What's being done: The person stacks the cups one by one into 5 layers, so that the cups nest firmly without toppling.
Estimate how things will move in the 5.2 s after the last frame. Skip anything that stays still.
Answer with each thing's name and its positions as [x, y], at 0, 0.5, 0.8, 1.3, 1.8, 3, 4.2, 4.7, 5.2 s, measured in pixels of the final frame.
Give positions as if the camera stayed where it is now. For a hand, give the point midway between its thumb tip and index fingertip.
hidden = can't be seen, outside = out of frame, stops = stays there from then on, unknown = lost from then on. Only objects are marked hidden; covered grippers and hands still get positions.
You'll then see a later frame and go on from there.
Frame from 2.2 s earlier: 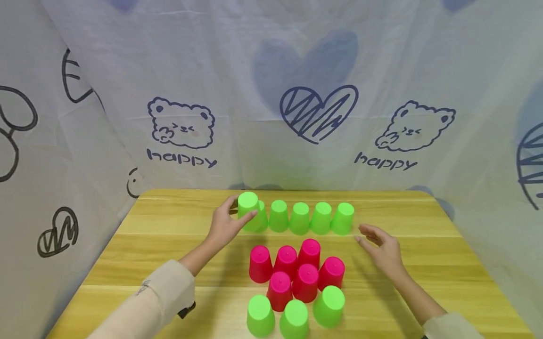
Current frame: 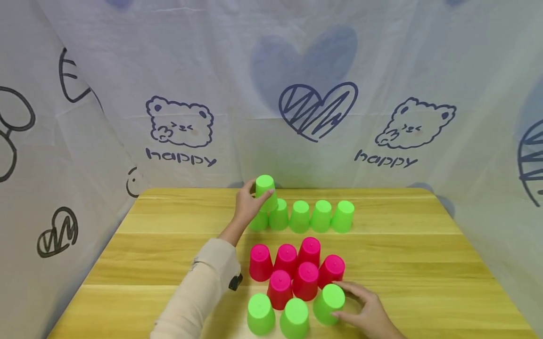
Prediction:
green plastic cup: [329, 304] [329, 304] [332, 302] [340, 288] [344, 277] [348, 243] [341, 214] [341, 199] [338, 196]
left hand: [265, 184] [266, 183] [266, 184] [263, 185] [253, 193] [240, 224] [243, 275] [248, 290] [257, 297]
right hand: [327, 291] [326, 292] [329, 288] [339, 276] [345, 264] [347, 235] [340, 205] [340, 192] [338, 188]

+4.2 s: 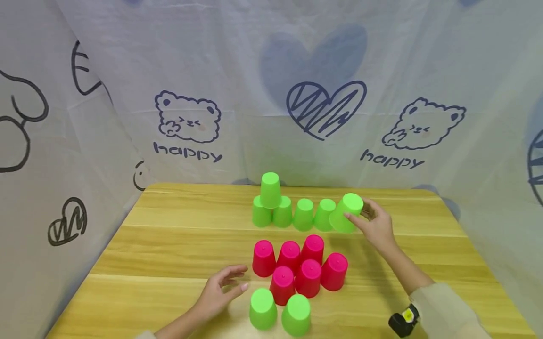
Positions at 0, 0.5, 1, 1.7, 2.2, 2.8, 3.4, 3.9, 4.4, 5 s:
green plastic cup: [346, 213] [346, 198] stops
green plastic cup: [263, 309] [263, 309] [263, 309] [263, 309] [261, 306] [258, 301] [257, 295] [256, 292] stops
left hand: [247, 270] [251, 285] [260, 292] [264, 299] [262, 296] [259, 291] [258, 287] [257, 283] stops
right hand: [344, 204] [345, 191] [343, 187] [343, 187] [350, 190] [353, 200] [347, 217] [343, 231] [339, 247] [326, 277]

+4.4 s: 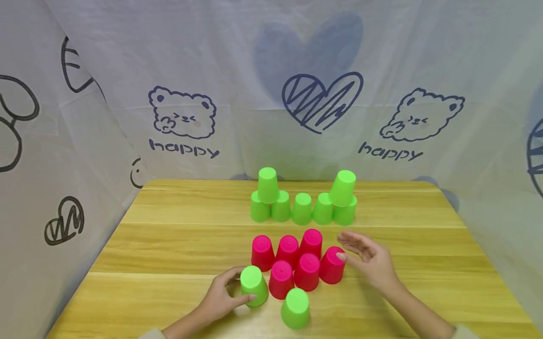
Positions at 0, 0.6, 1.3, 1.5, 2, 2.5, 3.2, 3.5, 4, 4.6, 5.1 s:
green plastic cup: [254, 285] [253, 285] [253, 279] [250, 274] [242, 262] [234, 249] [235, 242] [239, 237] [248, 231] [254, 224] [262, 219]
green plastic cup: [296, 308] [296, 308] [296, 308] [296, 308] [296, 308] [295, 309] [300, 306] [303, 302] [306, 293] [308, 267] [311, 244]
left hand: [255, 276] [254, 275] [252, 269] [250, 265] [242, 254] [234, 243] [235, 235] [238, 231] [247, 226] [253, 219] [260, 213]
right hand: [336, 241] [324, 272] [310, 292] [306, 295] [295, 298] [293, 300] [298, 296] [300, 295] [303, 287] [307, 263] [310, 241]

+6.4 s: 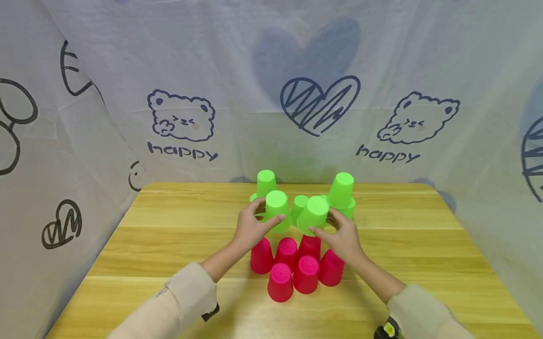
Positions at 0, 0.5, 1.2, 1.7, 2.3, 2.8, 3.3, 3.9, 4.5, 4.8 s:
green plastic cup: [277, 211] [279, 205] [285, 197] [290, 195] stops
green plastic cup: [313, 216] [314, 205] [314, 198] [315, 196] [316, 194] stops
left hand: [276, 205] [278, 200] [283, 191] [287, 191] [287, 189] [287, 192] [286, 195] [286, 199] [282, 205] [279, 205]
right hand: [310, 216] [310, 206] [311, 197] [311, 197] [312, 196] [312, 198] [315, 197] [316, 197] [318, 202] [316, 209]

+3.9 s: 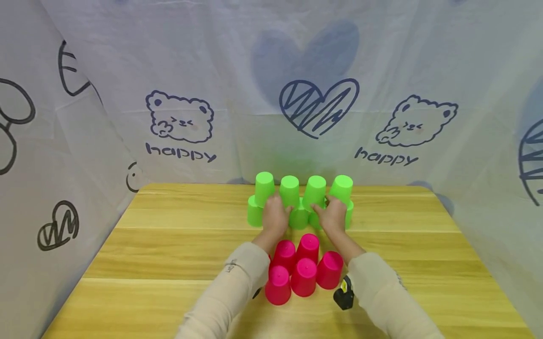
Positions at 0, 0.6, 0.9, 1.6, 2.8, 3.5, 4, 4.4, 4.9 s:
pink plastic cup: [262, 262] [262, 262] [262, 262] [262, 262] [256, 257] [257, 258] [257, 258] [256, 257] [251, 253]
pink plastic cup: [329, 269] [329, 269] [329, 269] [329, 269] [330, 269] [329, 269] [329, 269] [330, 267] [333, 259]
left hand: [284, 201] [281, 207] [277, 207] [272, 223] [261, 244] [262, 248] [260, 251] [259, 251] [253, 245]
right hand: [315, 199] [316, 204] [314, 211] [319, 233] [324, 255] [325, 262] [325, 263] [325, 261] [329, 253]

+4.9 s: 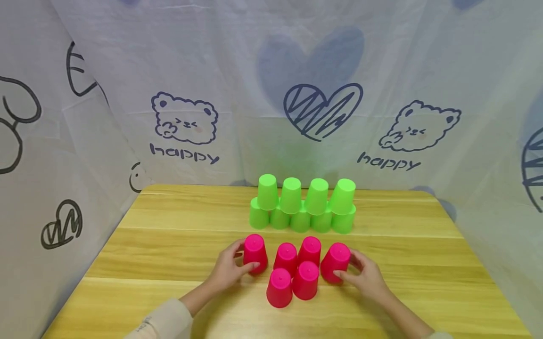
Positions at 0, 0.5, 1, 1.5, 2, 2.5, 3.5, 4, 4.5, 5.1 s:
pink plastic cup: [255, 253] [254, 246] [257, 237] [262, 224] [267, 215] [268, 199] [272, 178] [275, 171] [278, 168] [278, 167]
pink plastic cup: [335, 263] [340, 248] [339, 240] [339, 227] [333, 216] [328, 205] [319, 183] [313, 172] stops
left hand: [255, 248] [254, 241] [257, 233] [262, 221] [266, 212] [268, 197] [271, 178] [273, 170] [276, 168] [277, 168]
right hand: [331, 256] [336, 243] [336, 236] [335, 224] [329, 213] [325, 202] [316, 182] [309, 173] [306, 169] [306, 168]

